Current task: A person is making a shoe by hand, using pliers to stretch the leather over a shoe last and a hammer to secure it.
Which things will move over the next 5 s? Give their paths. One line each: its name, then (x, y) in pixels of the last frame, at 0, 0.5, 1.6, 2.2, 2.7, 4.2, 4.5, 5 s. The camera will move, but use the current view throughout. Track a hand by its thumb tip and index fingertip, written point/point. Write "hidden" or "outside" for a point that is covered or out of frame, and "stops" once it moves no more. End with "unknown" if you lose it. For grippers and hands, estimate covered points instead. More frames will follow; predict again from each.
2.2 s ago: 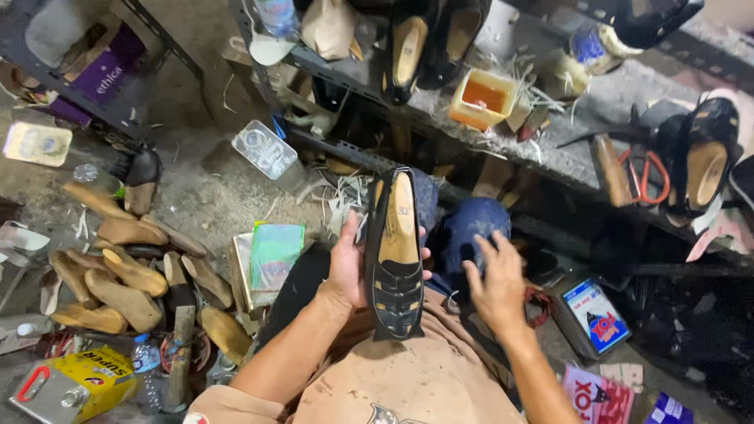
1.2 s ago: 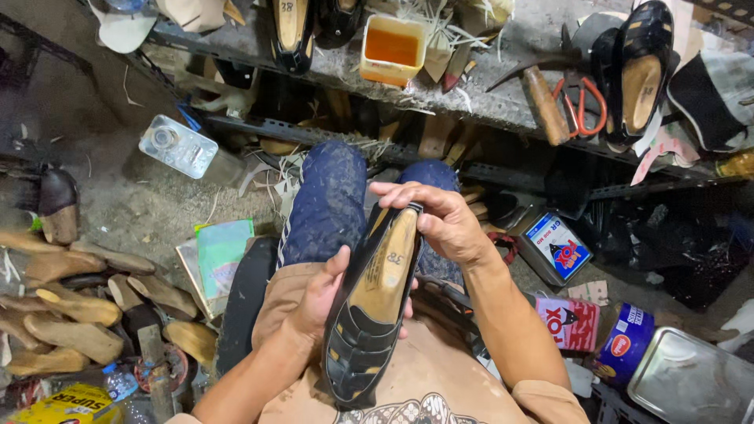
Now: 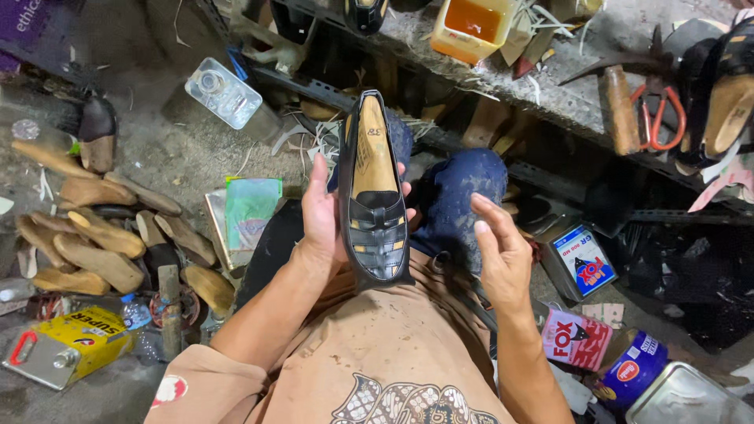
black leather shoe on wooden last: (376, 191) (319, 167) (365, 206) (381, 223) (435, 199) (419, 177) (423, 188) (424, 200)
metal lasting pliers: (462, 289) (462, 289) (462, 289) (481, 298) (507, 245) (443, 251) (426, 261) (439, 291)
left hand: (319, 161)/(386, 160) (270, 188)/(345, 155) (346, 243)/(393, 217) (360, 273)/(410, 230) (416, 177)/(406, 140) (404, 195)/(405, 162) (402, 213)/(414, 180) (401, 230)/(412, 208)
right hand: (480, 229)/(477, 206) (471, 228)/(464, 208) (472, 256)/(468, 245) (496, 299)/(485, 298) (487, 253)/(481, 246) (439, 275)/(429, 284) (425, 291)/(397, 273) (435, 310)/(432, 339)

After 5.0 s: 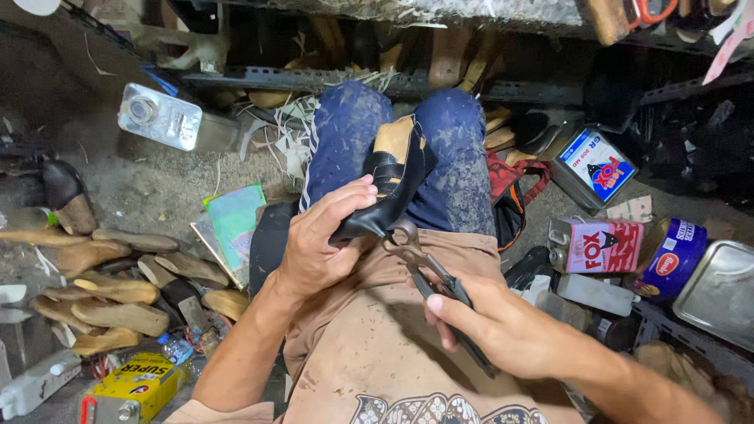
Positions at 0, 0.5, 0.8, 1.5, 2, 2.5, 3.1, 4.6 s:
black leather shoe on wooden last: (389, 183) (386, 164) (392, 172) (380, 155) (381, 148) (382, 155) (385, 156) (394, 143)
metal lasting pliers: (431, 280) (401, 234) (422, 266) (386, 225) (383, 216) (389, 225) (387, 221) (397, 191)
left hand: (370, 229)/(372, 204) (368, 210)/(357, 174) (364, 219)/(368, 192) (336, 206)/(333, 170) (333, 189)/(333, 160) (340, 194)/(339, 162) (346, 188)/(344, 165) (345, 160)/(346, 142)
right hand: (431, 304)/(437, 334) (399, 259)/(397, 254) (420, 286)/(411, 315) (409, 262)/(404, 246) (392, 240)/(394, 223) (399, 251)/(400, 239) (403, 245)/(399, 233) (412, 210)/(408, 193)

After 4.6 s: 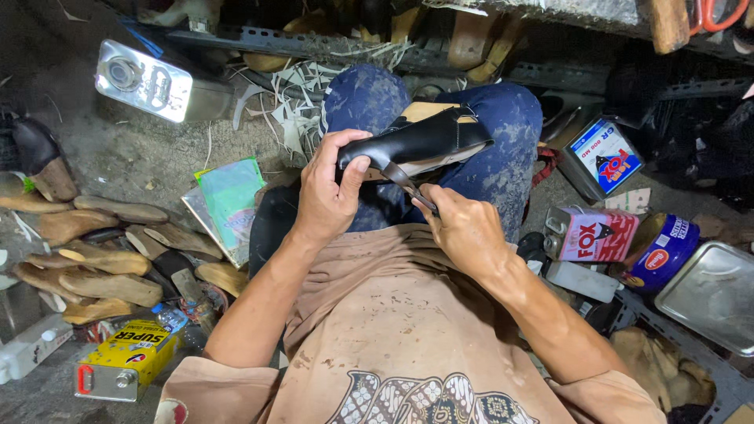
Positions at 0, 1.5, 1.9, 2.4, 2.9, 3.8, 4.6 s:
black leather shoe on wooden last: (415, 141) (416, 159) (419, 180) (421, 181) (423, 174) (417, 182) (416, 175)
metal lasting pliers: (412, 191) (489, 293) stops
wooden-handled cobbler's hammer: (668, 24) (668, 24) outside (477, 202) (472, 206) (453, 228) (473, 210)
left hand: (362, 163)/(364, 141) (387, 180)/(383, 156) (393, 175)/(389, 167) (395, 173)/(398, 157) (385, 183)/(395, 160) (386, 201)/(395, 162) (382, 194)/(389, 155)
right hand: (427, 212)/(423, 193) (502, 264)/(514, 239) outside (455, 216)/(446, 201) (453, 210)/(453, 215) (420, 214)/(419, 214) (439, 203)/(434, 187)

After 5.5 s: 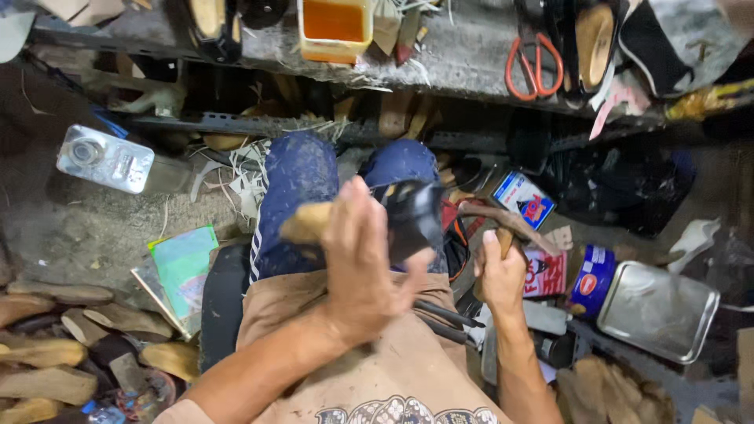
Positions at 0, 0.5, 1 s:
black leather shoe on wooden last: (383, 220) (381, 212) (364, 226)
wooden-handled cobbler's hammer: (502, 233) (490, 241) (512, 108)
left hand: (419, 257)/(383, 200) (369, 245)/(360, 212) (382, 295)/(388, 286)
right hand: (487, 239)/(478, 264) (473, 248)/(471, 244) (505, 128)/(506, 112)

